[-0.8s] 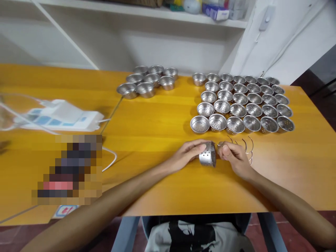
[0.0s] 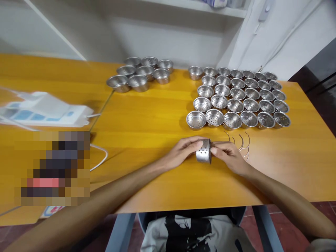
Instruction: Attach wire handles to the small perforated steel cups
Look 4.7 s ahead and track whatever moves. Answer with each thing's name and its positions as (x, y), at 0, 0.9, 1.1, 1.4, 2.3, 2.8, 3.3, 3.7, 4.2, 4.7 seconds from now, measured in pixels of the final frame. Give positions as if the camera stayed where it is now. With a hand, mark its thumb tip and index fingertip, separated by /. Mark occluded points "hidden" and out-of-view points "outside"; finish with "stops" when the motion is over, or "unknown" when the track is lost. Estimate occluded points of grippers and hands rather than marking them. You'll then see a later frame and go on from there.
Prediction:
perforated steel cup: (204, 151) (207, 167) (189, 114) (185, 84) (193, 79) stops
perforated steel cup: (139, 83) (139, 83) (139, 83) (139, 83) (139, 83) (138, 83) (145, 110) (201, 157) (199, 158) (201, 160)
curved wire handle: (212, 143) (213, 153) hidden hidden hidden hidden hidden hidden hidden hidden
curved wire handle: hidden hidden hidden hidden hidden hidden (226, 146) (223, 143) (218, 146) (208, 150)
left hand: (204, 143)/(210, 143) (203, 167)/(213, 145) (185, 121)/(182, 105) (187, 91)/(179, 84) (193, 88)/(185, 73) (157, 96)/(154, 82) (153, 111)/(148, 105) (200, 165)/(191, 160) (200, 168)/(190, 148) (202, 174)/(198, 152)
right hand: (210, 148)/(219, 160) (211, 153)/(213, 150) (229, 134)/(227, 141) (225, 136)/(226, 144) (223, 140)/(222, 146) (222, 146)/(226, 154) (235, 144)/(228, 142) (231, 144)/(225, 147) (225, 146)/(221, 149) (211, 153)/(208, 156)

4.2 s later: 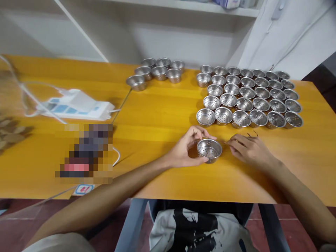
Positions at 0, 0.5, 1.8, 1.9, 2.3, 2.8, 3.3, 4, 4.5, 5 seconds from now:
curved wire handle: (226, 143) (216, 145) (213, 146) (213, 146) (214, 146) (215, 147) (216, 145) (214, 152) (212, 157) (211, 156)
left hand: (208, 162)/(199, 143) (210, 168)/(207, 147) (212, 170)/(207, 147) (213, 171)/(208, 147) (213, 170)/(208, 147) (212, 170)/(209, 148) (214, 169)/(219, 151) (208, 167)/(216, 154) stops
right hand: (233, 143)/(229, 146) (219, 149)/(216, 152) (219, 151)/(215, 152) (219, 151)/(215, 152) (219, 151)/(215, 151) (217, 150)/(215, 151) (218, 146)/(214, 144) (217, 169)/(214, 170) (217, 161)/(214, 163) (213, 159)/(217, 163)

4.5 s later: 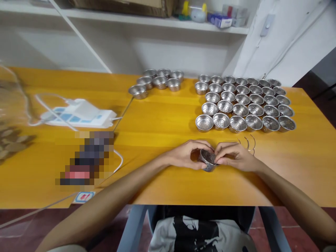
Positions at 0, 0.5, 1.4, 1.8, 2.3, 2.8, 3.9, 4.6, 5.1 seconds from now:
perforated steel cup: (207, 160) (207, 160) (207, 160) (206, 160) (209, 162) (188, 104) (198, 96) stops
perforated steel cup: (174, 84) (174, 84) (174, 84) (174, 84) (174, 84) (174, 84) (174, 84) (174, 84) (171, 100)
perforated steel cup: (163, 74) (163, 74) (163, 74) (163, 74) (163, 74) (163, 74) hidden (166, 73) (164, 82)
perforated steel cup: (177, 75) (177, 75) (177, 75) (177, 75) (177, 75) (177, 75) (177, 75) (177, 75) (175, 89)
left hand: (207, 170)/(214, 159) (207, 170)/(215, 156) (210, 174)/(216, 159) (209, 173)/(215, 158) (210, 177)/(211, 154) (193, 116)/(185, 95) (172, 81)/(171, 75) (171, 84)/(173, 80) (169, 92)/(169, 91)
right hand: (217, 164)/(214, 166) (213, 162)/(216, 166) (211, 165)/(217, 170) (212, 164)/(217, 169) (212, 166)/(212, 163) (219, 156)/(211, 146) (224, 154)/(215, 154) (222, 153)/(218, 156) (241, 150)/(238, 147)

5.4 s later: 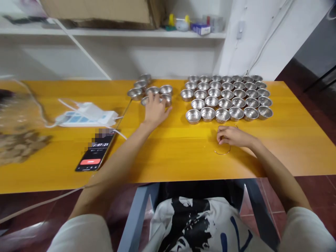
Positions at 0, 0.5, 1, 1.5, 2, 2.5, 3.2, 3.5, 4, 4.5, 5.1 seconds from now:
perforated steel cup: (165, 100) (165, 113) (194, 130) (196, 135) (197, 140) (197, 141) (199, 144) (199, 143) (196, 141) (193, 139) (192, 139)
curved wire handle: hidden (215, 135) (216, 126) (209, 129) (202, 139) (201, 139) (204, 140) (203, 139) (202, 141) (199, 140) (199, 139)
left hand: (171, 107)/(167, 103) (171, 116)/(167, 116) (200, 141)/(191, 120) (199, 149)/(199, 123) (201, 154)/(202, 127) (201, 153)/(203, 129) (201, 158)/(200, 138) (202, 156)/(204, 143) (198, 152)/(202, 141) (197, 137)/(201, 136) (195, 137)/(201, 137)
right hand: (220, 142)/(220, 144) (218, 143)/(217, 144) (214, 132)/(212, 134) (216, 131)/(210, 133) (205, 137)/(209, 140) (204, 135)/(208, 139) (200, 138)/(206, 140) (202, 134)/(206, 138) (208, 139)/(204, 143) (201, 144)/(205, 150) (199, 142)/(208, 148)

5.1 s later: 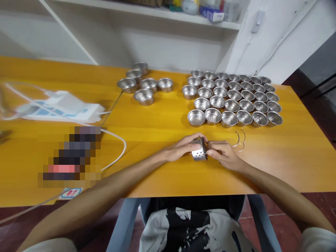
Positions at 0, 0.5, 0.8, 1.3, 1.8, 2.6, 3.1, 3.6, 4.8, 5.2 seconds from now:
perforated steel cup: (200, 149) (200, 149) (200, 148) (187, 123) (183, 103) (186, 102) stops
perforated steel cup: (144, 97) (144, 97) (144, 97) (144, 97) (144, 97) (142, 100) (193, 130) (204, 142) (208, 149) (208, 150)
curved wire handle: (226, 165) (226, 165) (226, 165) (226, 165) (226, 165) (223, 148) (221, 137) (208, 143) (210, 147) (209, 148)
left hand: (202, 146)/(206, 144) (202, 144)/(207, 143) (202, 145)/(206, 142) (187, 127)/(185, 111) (186, 112)/(175, 92) (152, 107)/(143, 104) (197, 140)/(189, 119) (205, 158)/(204, 131) (209, 165)/(212, 144) (207, 162)/(211, 144)
right hand: (206, 152)/(214, 158) (205, 151)/(217, 157) (207, 151)/(209, 157) (216, 144)/(207, 138) (221, 140)/(214, 142) (221, 161)/(221, 164) (219, 138)/(218, 137) (214, 140)/(214, 142) (212, 139)/(211, 137) (219, 135)/(209, 144)

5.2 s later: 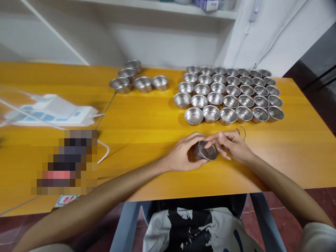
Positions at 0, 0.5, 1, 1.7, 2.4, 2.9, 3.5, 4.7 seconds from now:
perforated steel cup: (206, 150) (202, 148) (201, 148) (200, 148) (203, 146) (203, 146) (173, 114) (174, 118)
left hand: (206, 162)/(210, 143) (202, 156)/(206, 140) (202, 157)/(206, 141) (203, 156)/(206, 140) (204, 158)/(209, 137) (204, 158)/(207, 136) (177, 122)/(170, 108) (143, 69)/(134, 64)
right hand: (218, 134)/(208, 143) (210, 155)/(215, 153) (205, 152)/(212, 155) (203, 151)/(215, 155) (208, 149)/(206, 142) (208, 144)/(208, 139) (229, 128)/(227, 129) (236, 147)/(228, 148)

